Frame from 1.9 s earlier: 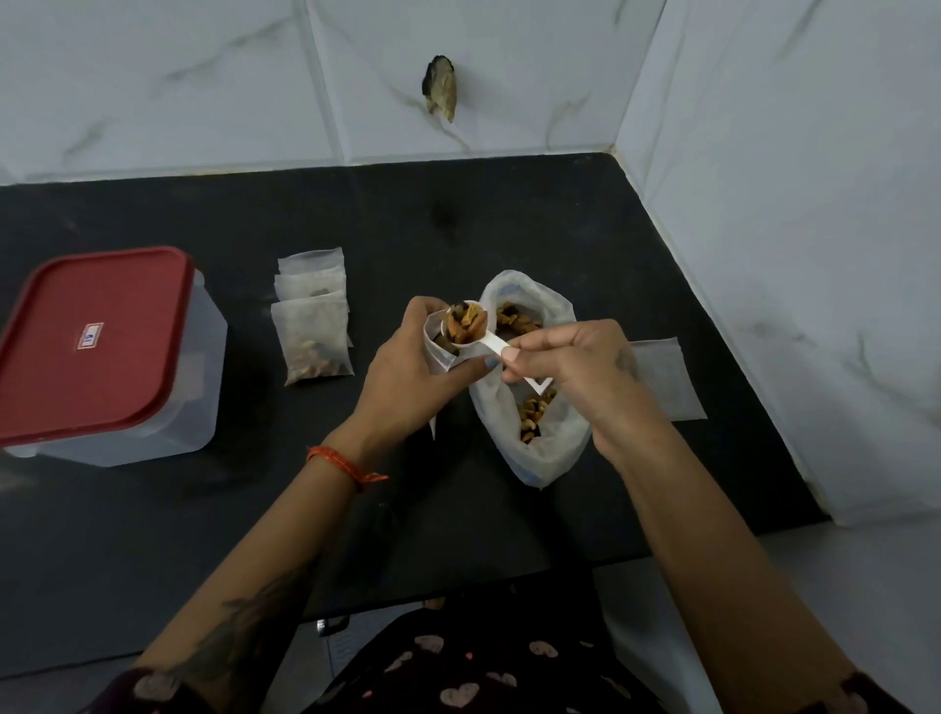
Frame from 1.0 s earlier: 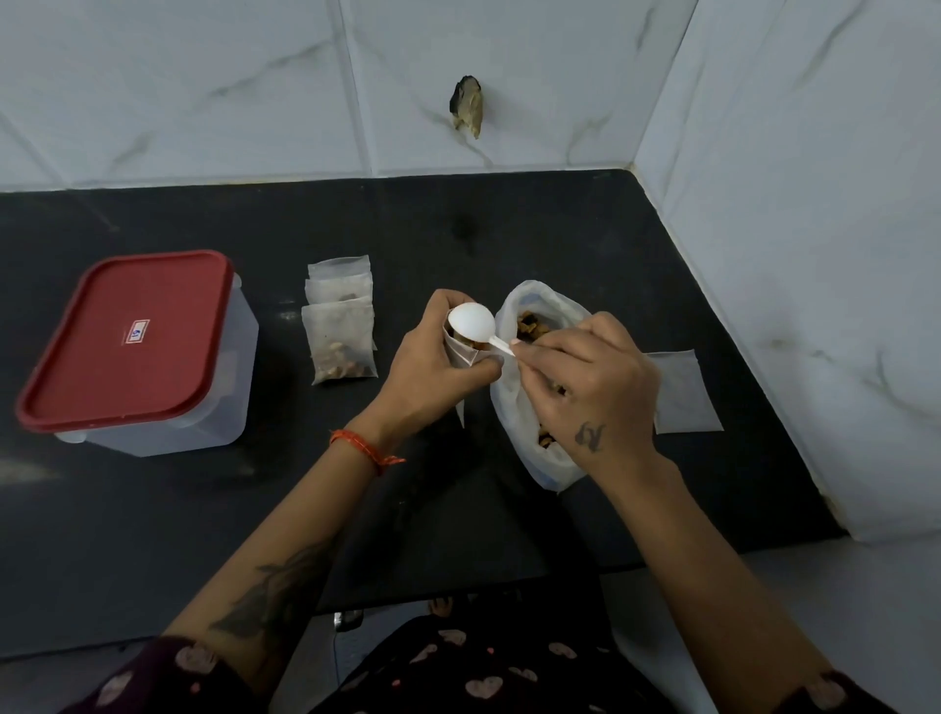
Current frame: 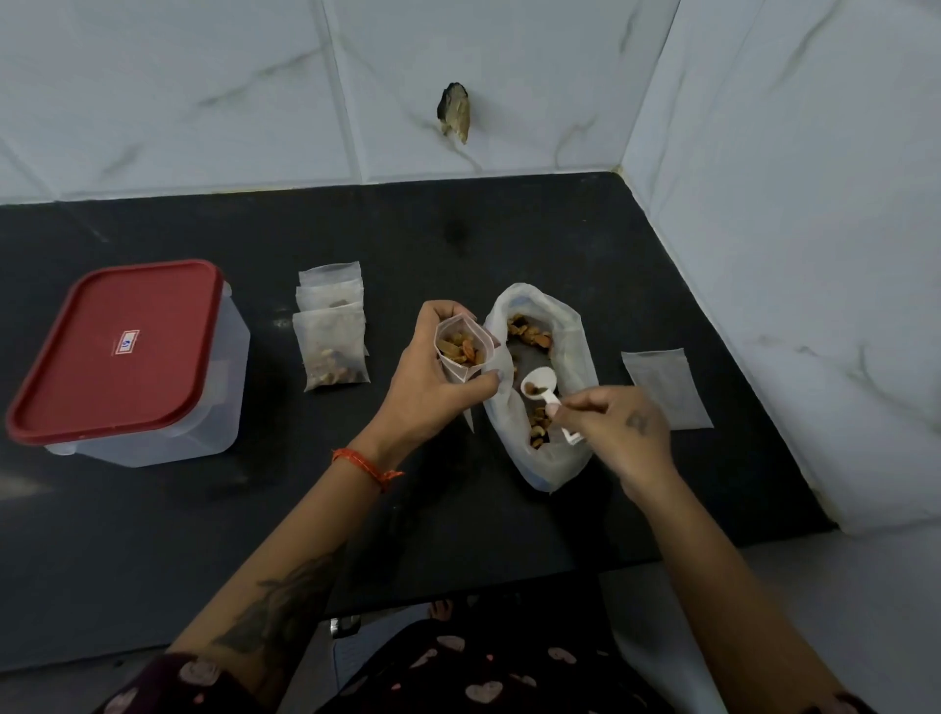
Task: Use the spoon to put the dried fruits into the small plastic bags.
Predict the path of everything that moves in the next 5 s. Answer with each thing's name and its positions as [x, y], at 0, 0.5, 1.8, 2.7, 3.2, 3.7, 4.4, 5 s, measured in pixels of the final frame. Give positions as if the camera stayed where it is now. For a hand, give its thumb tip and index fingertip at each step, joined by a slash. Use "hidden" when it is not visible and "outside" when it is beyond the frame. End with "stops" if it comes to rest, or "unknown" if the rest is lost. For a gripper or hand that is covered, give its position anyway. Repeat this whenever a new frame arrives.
white plastic measuring spoon: [550, 399] hidden [556, 405] [531, 347] [534, 366] [551, 361] [543, 364] [530, 375]
small clear zip bag: [465, 358] [468, 365] [463, 373] [474, 384] stops
left hand: [502, 376]/[472, 320] [508, 384]/[482, 321] [500, 391]/[481, 329] [492, 390]/[470, 350] [495, 382]/[472, 346] [496, 381]/[472, 346] [493, 383]/[471, 346] [494, 385]/[481, 351]
right hand: [546, 400]/[547, 400] [479, 343]/[479, 345] [546, 350]/[550, 347] [538, 344]/[531, 339] [546, 360]/[537, 358] [549, 363]/[550, 361] [543, 371]/[543, 370] [527, 380]/[527, 388]

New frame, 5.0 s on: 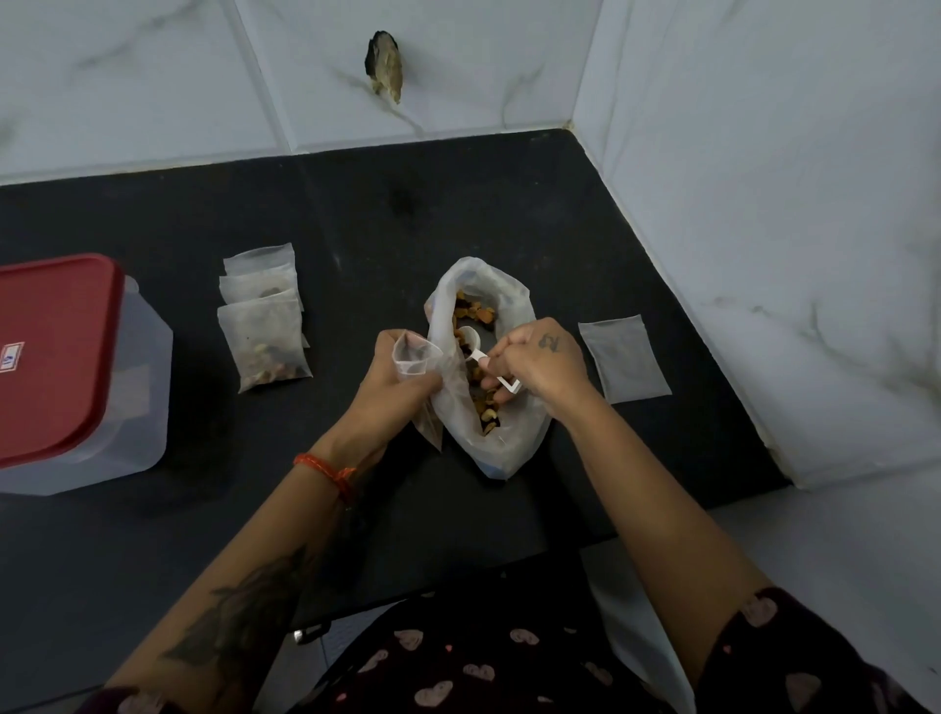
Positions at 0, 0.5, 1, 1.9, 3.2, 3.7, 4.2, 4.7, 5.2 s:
white plastic measuring spoon: [481, 358] [480, 359] [486, 355] [501, 345] [375, 354] [395, 344] [423, 333] [391, 357] [472, 366]
small clear zip bag: [418, 374] [413, 373] [407, 369] [407, 372] [375, 368] [380, 355] [390, 357] [386, 367] [392, 355]
left hand: [443, 372]/[428, 335] [438, 375]/[427, 337] [434, 372]/[421, 336] [436, 367]/[403, 332] [410, 361]/[381, 315] [422, 361]/[387, 308] [434, 365]/[399, 312] stops
right hand: [480, 362]/[481, 370] [478, 361]/[479, 365] [485, 356]/[484, 359] [502, 350]/[496, 351] [423, 351]/[417, 345] [425, 347]/[419, 328] [454, 337]/[446, 321] [436, 351]/[429, 344] [467, 376]/[482, 362]

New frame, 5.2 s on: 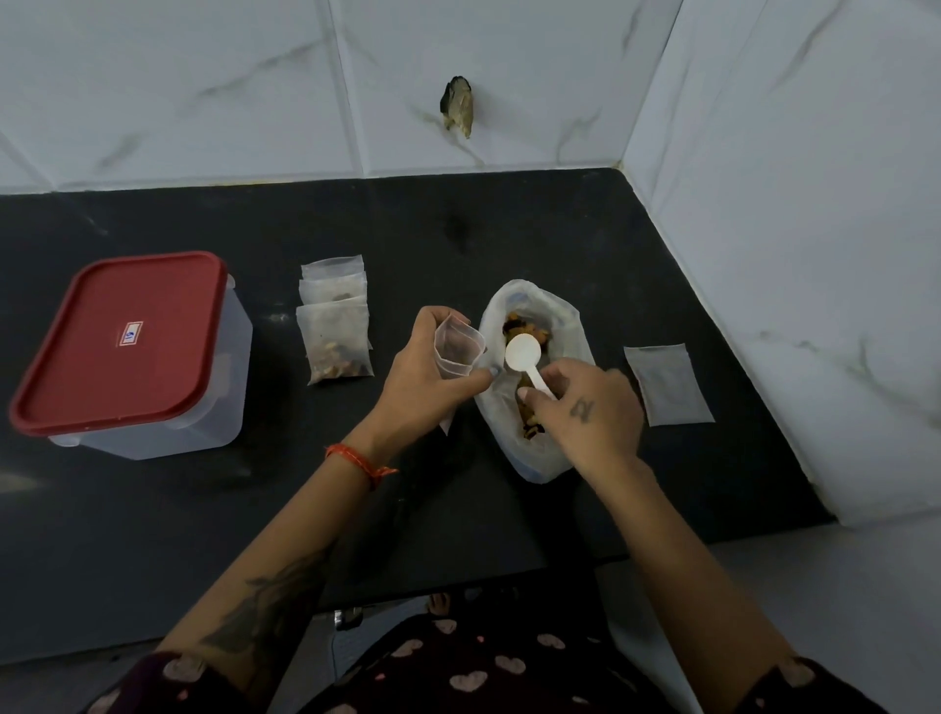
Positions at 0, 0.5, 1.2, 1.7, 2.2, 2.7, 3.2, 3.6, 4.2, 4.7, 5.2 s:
white plastic measuring spoon: [534, 372] hidden hidden hidden [558, 370] stops
small clear zip bag: [457, 358] [442, 357] [432, 364] [422, 361] [412, 358] [406, 355] [408, 356] [408, 358] [391, 365] [352, 371] [341, 368]
left hand: [494, 368]/[468, 318] [500, 382]/[445, 319] [415, 323]/[426, 321] [407, 322]/[416, 320] [392, 318]/[404, 321] [387, 313]/[400, 314] [376, 316]/[396, 313] [369, 320]/[390, 319] [355, 350]/[354, 327] [326, 380]/[324, 349] [309, 390]/[307, 343]
right hand: [522, 384]/[535, 374] [451, 356]/[453, 359] [438, 325]/[449, 289] [424, 319]/[440, 287] [423, 307]/[421, 312] [411, 309]/[411, 311] [430, 301]/[421, 311] [424, 312]/[416, 319] [397, 347]/[399, 329] [362, 339]/[369, 325] [351, 335]/[359, 335]

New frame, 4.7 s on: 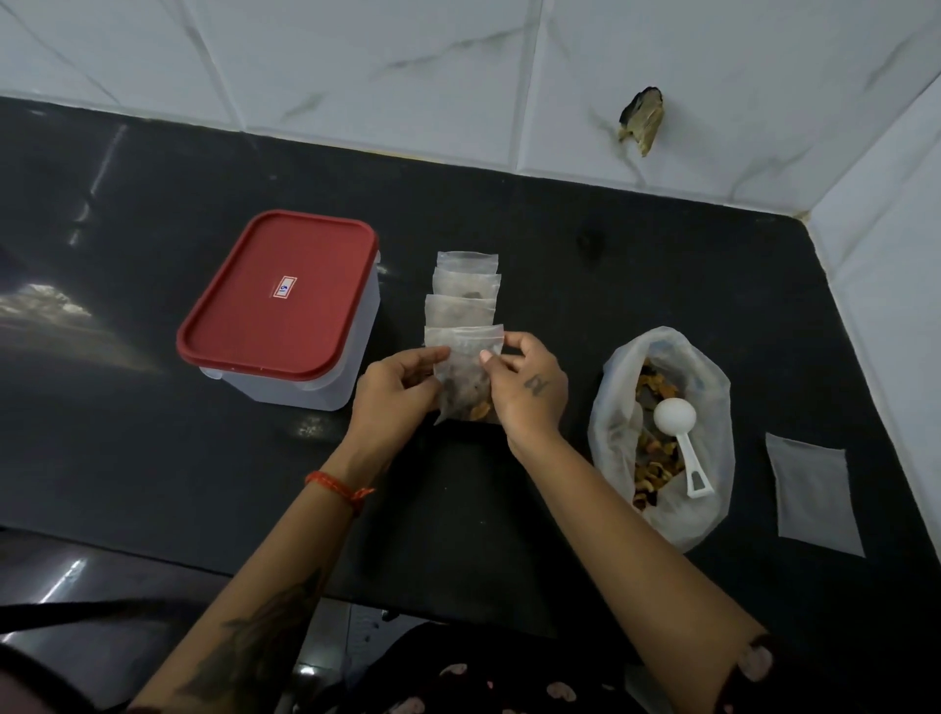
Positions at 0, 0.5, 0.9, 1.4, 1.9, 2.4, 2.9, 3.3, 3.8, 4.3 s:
small clear zip bag: [813, 493] [813, 493] [813, 493] [813, 493] [829, 488] [821, 489] [750, 375] [637, 379] [629, 402] [606, 396]
left hand: [441, 379]/[446, 346] [420, 381]/[428, 334] [452, 352]/[440, 308] [679, 356]/[664, 293] [849, 496]/[828, 437] [843, 501]/[820, 455] [795, 385]/[697, 340] [697, 408]/[621, 336] [676, 471]/[665, 347] [653, 447]/[649, 346]
right hand: [486, 347]/[494, 334] [474, 339]/[481, 339] [482, 327]/[504, 310] [715, 349]/[745, 322] [843, 498]/[893, 493] [835, 496]/[855, 490] [732, 400]/[764, 387] [660, 424]/[663, 381] [670, 379]/[677, 364] [641, 402]/[630, 372]

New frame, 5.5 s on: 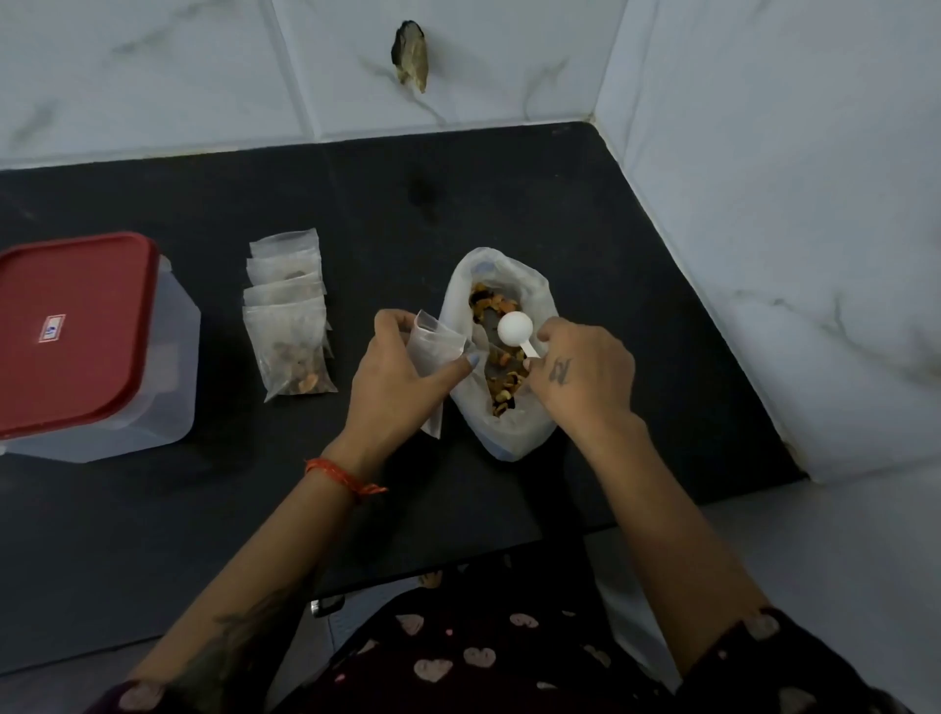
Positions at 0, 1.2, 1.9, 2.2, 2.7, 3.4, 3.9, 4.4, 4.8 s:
white plastic measuring spoon: [525, 342] [517, 325] [494, 332] [487, 306] [497, 321] [511, 324] [530, 335] [497, 321] [520, 336]
small clear zip bag: [435, 358] [431, 334] stops
left hand: [474, 353]/[421, 316] [457, 331]/[405, 300] [458, 333]/[407, 303] [459, 333]/[410, 304] stops
right hand: [529, 356]/[540, 328] [525, 334]/[537, 333] [509, 335]/[496, 333] [505, 314]/[490, 315] [510, 328]/[495, 321] [530, 328]/[515, 317] [528, 335]/[533, 326] [511, 326]/[496, 319] [522, 342]/[519, 329]

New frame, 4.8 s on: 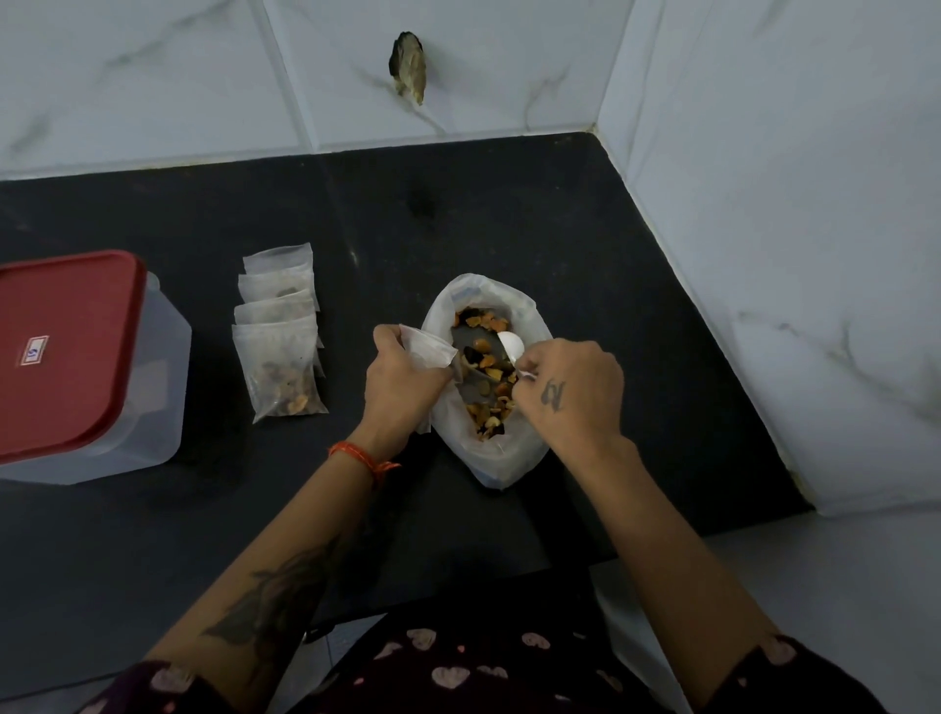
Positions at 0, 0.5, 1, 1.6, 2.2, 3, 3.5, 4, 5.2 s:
white plastic measuring spoon: [516, 359] [497, 361] [495, 355] [493, 348] [491, 336] [489, 343] [489, 347] [490, 343] [479, 329]
small clear zip bag: [426, 355] [427, 358] [429, 355] [427, 350] [423, 350] [416, 347] [410, 346] [407, 346] [400, 352]
left hand: [457, 355]/[410, 325] [458, 355]/[419, 329] [461, 358]/[426, 328] [460, 364]/[428, 322] [462, 367]/[432, 320] [447, 371]/[433, 318] [444, 371]/[429, 319] [445, 365]/[428, 322] [455, 373]/[404, 290]
right hand: [517, 366]/[515, 351] [503, 370]/[495, 355] [503, 367]/[494, 356] [504, 355]/[495, 347] [503, 343]/[492, 342] [496, 348]/[489, 334] [496, 351]/[485, 340] [498, 350]/[490, 339] [501, 347]/[487, 331]

